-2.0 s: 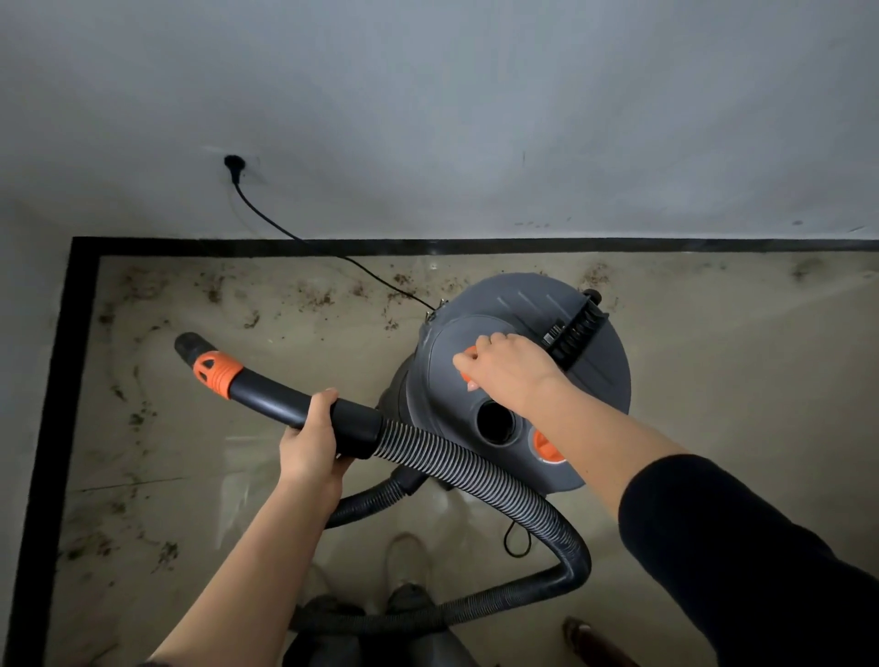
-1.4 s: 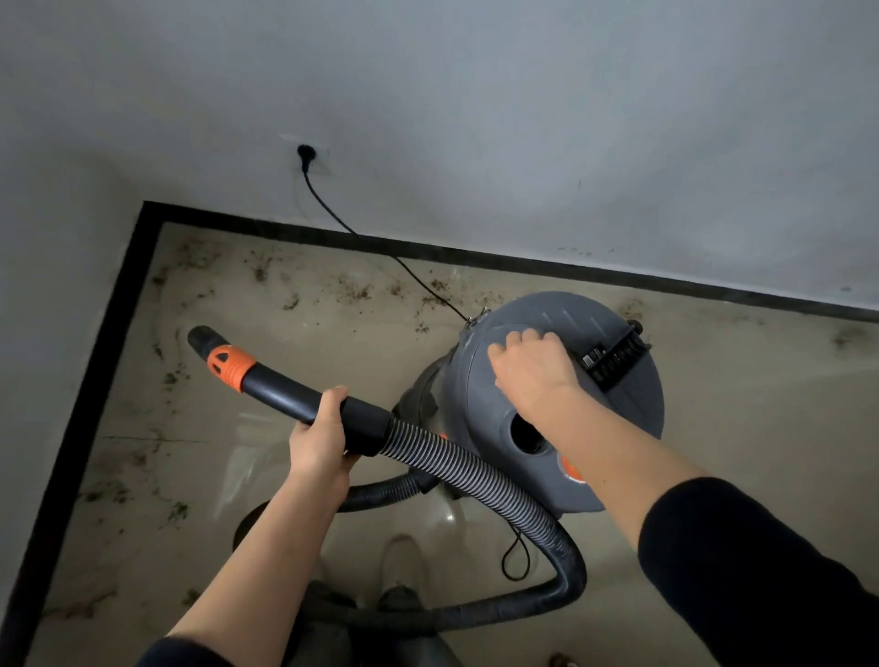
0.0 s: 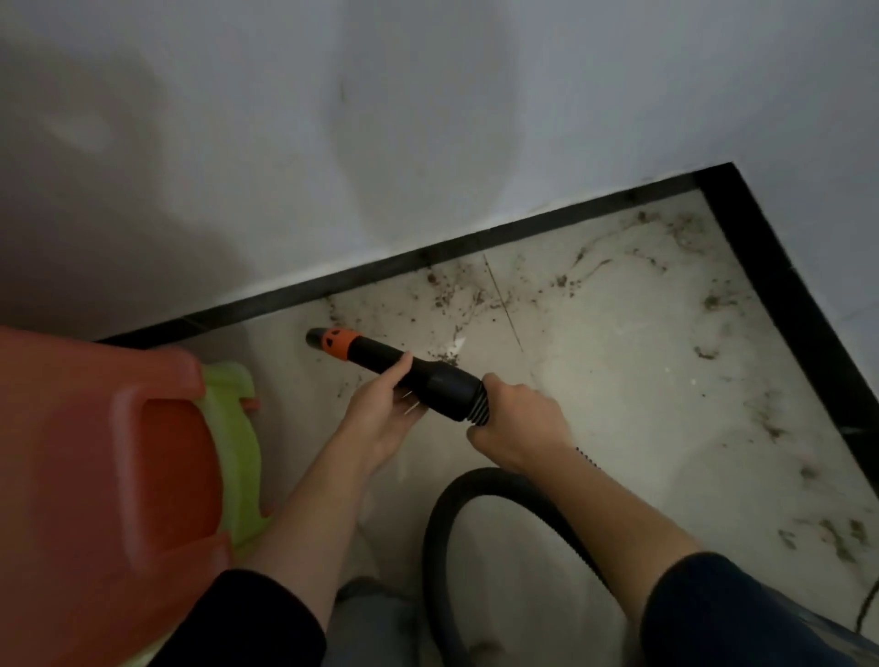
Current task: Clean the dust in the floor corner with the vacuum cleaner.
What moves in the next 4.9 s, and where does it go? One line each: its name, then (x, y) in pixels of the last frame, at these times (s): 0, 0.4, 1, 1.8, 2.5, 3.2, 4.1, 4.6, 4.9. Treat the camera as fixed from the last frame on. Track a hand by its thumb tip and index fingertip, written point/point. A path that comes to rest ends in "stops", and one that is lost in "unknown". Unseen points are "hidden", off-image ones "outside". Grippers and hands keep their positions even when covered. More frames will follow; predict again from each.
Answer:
black vacuum hose with orange-collared nozzle: (445, 389) (427, 363) (421, 352) (416, 339) (407, 328) (431, 328) (396, 345) (384, 355) (382, 359)
left hand: (415, 361)/(419, 364) (393, 341)/(390, 344) (391, 340)/(387, 343) (393, 324)/(391, 325) (380, 316)/(381, 316) (405, 315)/(405, 316) (369, 338)/(368, 338) (355, 349)/(355, 349) (354, 354)/(354, 353)
right hand: (477, 422)/(482, 396) (439, 391)/(442, 355) (439, 375)/(431, 345) (424, 361)/(429, 327) (409, 348)/(412, 329) (435, 348)/(440, 331) (402, 364)/(403, 345) (390, 374)/(388, 351) (390, 377)/(389, 357)

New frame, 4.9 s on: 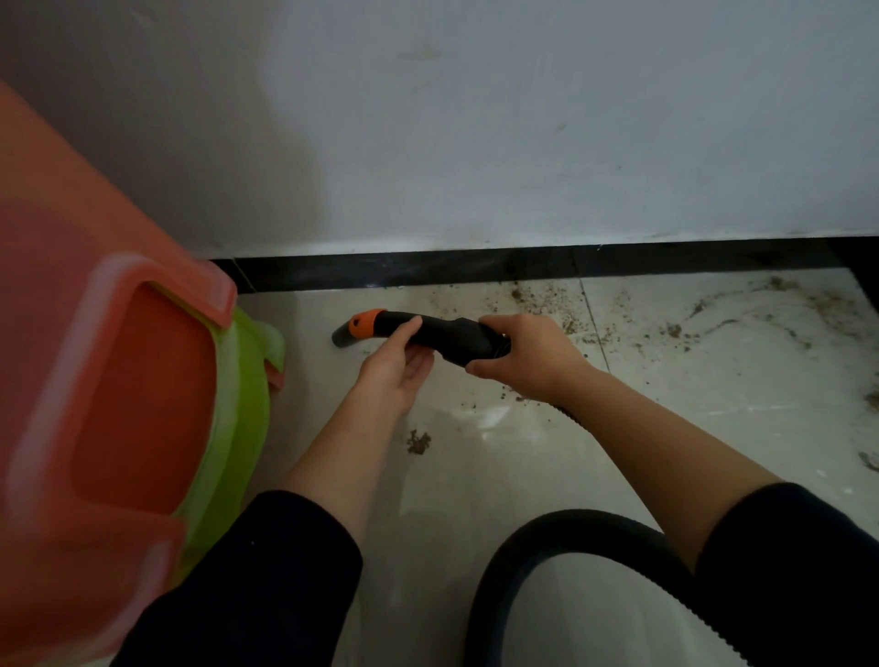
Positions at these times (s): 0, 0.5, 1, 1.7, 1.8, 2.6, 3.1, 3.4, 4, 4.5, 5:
black vacuum hose with orange-collared nozzle: (460, 340) (494, 348) (515, 342) (546, 342) (539, 343) (513, 333) (517, 329) (514, 327) (511, 317) (536, 331) (544, 342)
left hand: (426, 325)/(421, 332) (460, 331)/(454, 337) (480, 325)/(473, 332) (513, 324)/(505, 329) (504, 323)/(497, 328) (479, 314)/(471, 322) (484, 310)/(477, 319) (480, 309)/(471, 319) (476, 299)/(469, 306) (501, 311)/(494, 320) (511, 323)/(507, 331)
right hand: (468, 361)/(471, 337) (503, 370)/(503, 340) (523, 365)/(525, 332) (555, 365)/(558, 336) (547, 365)/(549, 338) (519, 352)/(524, 323) (526, 348)/(530, 320) (519, 347)/(524, 319) (516, 336)/(523, 309) (542, 350)/(547, 325) (550, 364)/(558, 334)

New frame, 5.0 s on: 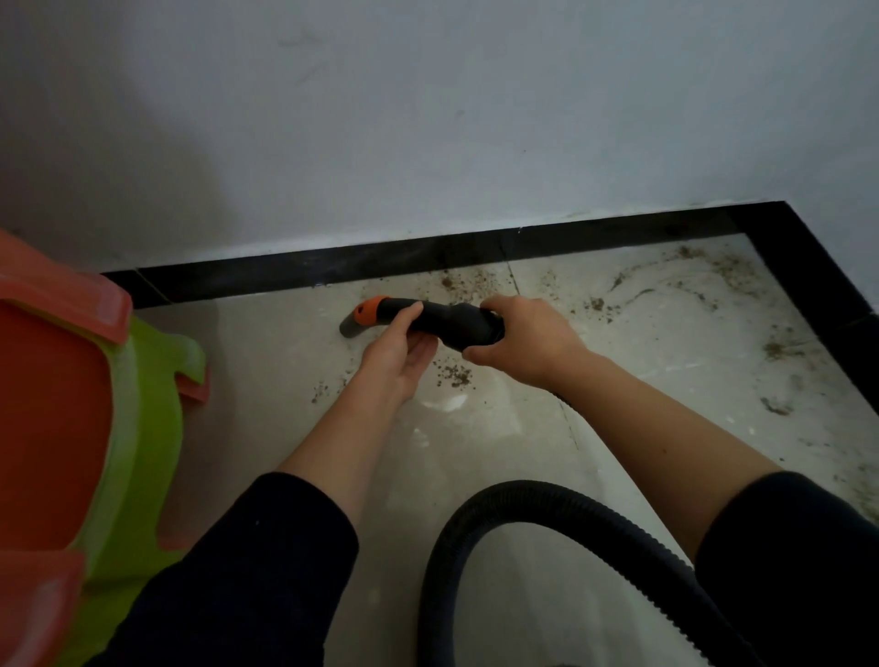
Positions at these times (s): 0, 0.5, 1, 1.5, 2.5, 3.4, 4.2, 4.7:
black vacuum hose with orange-collared nozzle: (459, 325) (445, 329) (435, 328) (439, 320) (454, 354) (432, 372) (471, 391) (471, 394)
left hand: (427, 310)/(425, 318) (412, 310)/(410, 319) (404, 307)/(402, 315) (405, 299)/(405, 310) (421, 339)/(424, 349) (398, 359)/(403, 368) (438, 379)/(444, 391) (436, 382)/(442, 395)
right hand: (463, 346)/(471, 316) (448, 348)/(445, 310) (450, 345)/(433, 284) (486, 386)/(466, 310) (475, 376)/(454, 316) (455, 389)/(428, 330) (499, 410)/(467, 350) (498, 413)/(467, 357)

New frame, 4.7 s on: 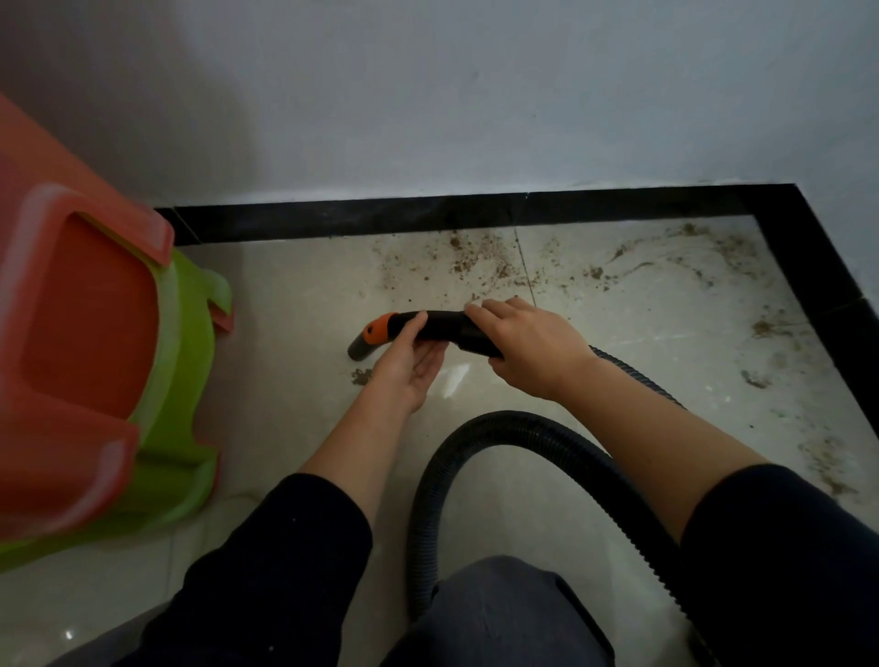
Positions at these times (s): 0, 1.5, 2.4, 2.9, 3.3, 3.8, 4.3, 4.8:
black vacuum hose with orange-collared nozzle: (463, 330) (481, 339) (461, 329) (495, 324) (507, 321) (530, 325) (526, 316) (507, 304)
left hand: (434, 318)/(438, 330) (448, 328)/(458, 341) (430, 317)/(436, 330) (463, 312)/(468, 324) (475, 308)/(480, 321) (499, 309)/(503, 321) (495, 299)/(496, 311) (477, 288)/(478, 299)
right hand: (484, 346)/(461, 296) (506, 352)/(478, 307) (485, 342)/(460, 296) (517, 341)/(494, 295) (528, 338)/(508, 293) (553, 341)/(532, 296) (546, 333)/(528, 285) (525, 324)/(511, 278)

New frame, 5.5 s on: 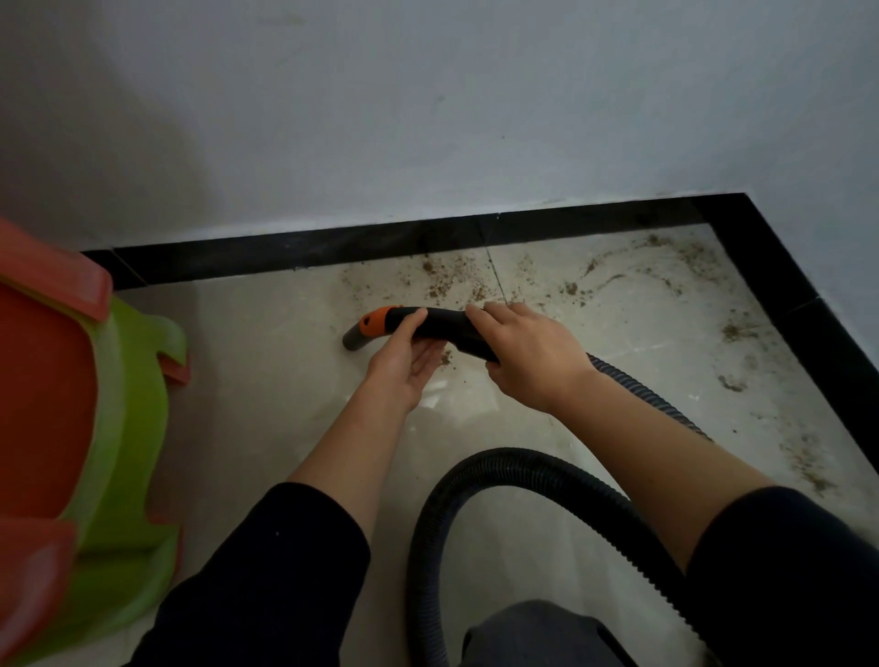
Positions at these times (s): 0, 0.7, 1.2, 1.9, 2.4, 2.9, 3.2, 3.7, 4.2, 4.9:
black vacuum hose with orange-collared nozzle: (463, 330) (489, 323) (489, 318) (458, 311) (433, 311) (417, 310) (428, 309) (453, 305) (422, 310) (432, 298)
left hand: (430, 317)/(430, 325) (456, 308)/(457, 318) (460, 303)/(461, 314) (428, 294)/(429, 305) (402, 293)/(405, 305) (385, 294)/(387, 305) (396, 293)/(398, 304) (422, 288)/(423, 299) (391, 293)/(393, 304) (405, 281)/(406, 293)
right hand: (484, 352)/(464, 300) (510, 342)/(491, 289) (512, 340)/(494, 289) (480, 335)/(463, 279) (452, 333)/(435, 275) (437, 332)/(418, 273) (450, 329)/(430, 275) (474, 325)/(458, 273) (444, 327)/(426, 277) (454, 316)/(437, 265)

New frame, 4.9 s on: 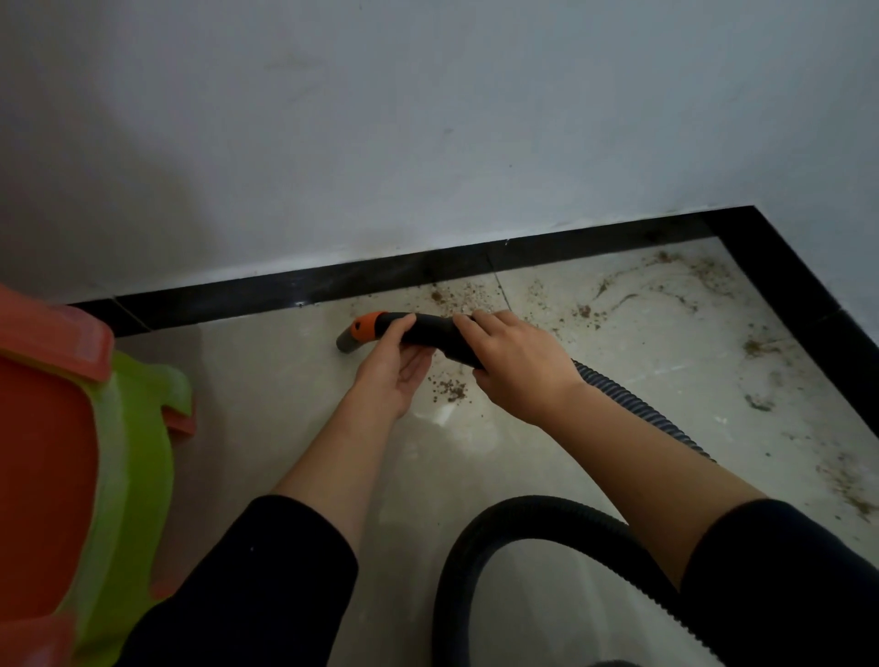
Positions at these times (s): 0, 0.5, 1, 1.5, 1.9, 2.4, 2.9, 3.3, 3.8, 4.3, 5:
black vacuum hose with orange-collared nozzle: (449, 337) (480, 335) (496, 333) (481, 326) (460, 324) (465, 318) (472, 313) (454, 308) (434, 307) (408, 307) (402, 308)
left hand: (420, 320)/(421, 332) (449, 318)/(449, 329) (465, 316)/(466, 328) (451, 308)/(452, 321) (430, 307)/(431, 319) (436, 300)/(436, 313) (444, 294)/(446, 308) (427, 291)/(428, 304) (406, 288)/(407, 301) (379, 291)/(381, 301) (373, 290)/(375, 300)
right hand: (474, 356)/(454, 303) (505, 355)/(485, 306) (520, 354)/(501, 301) (503, 343)/(486, 293) (481, 343)/(463, 291) (486, 337)/(470, 287) (489, 329)/(474, 276) (472, 328)/(456, 274) (456, 327)/(441, 279) (431, 334)/(414, 281) (437, 350)/(419, 296)

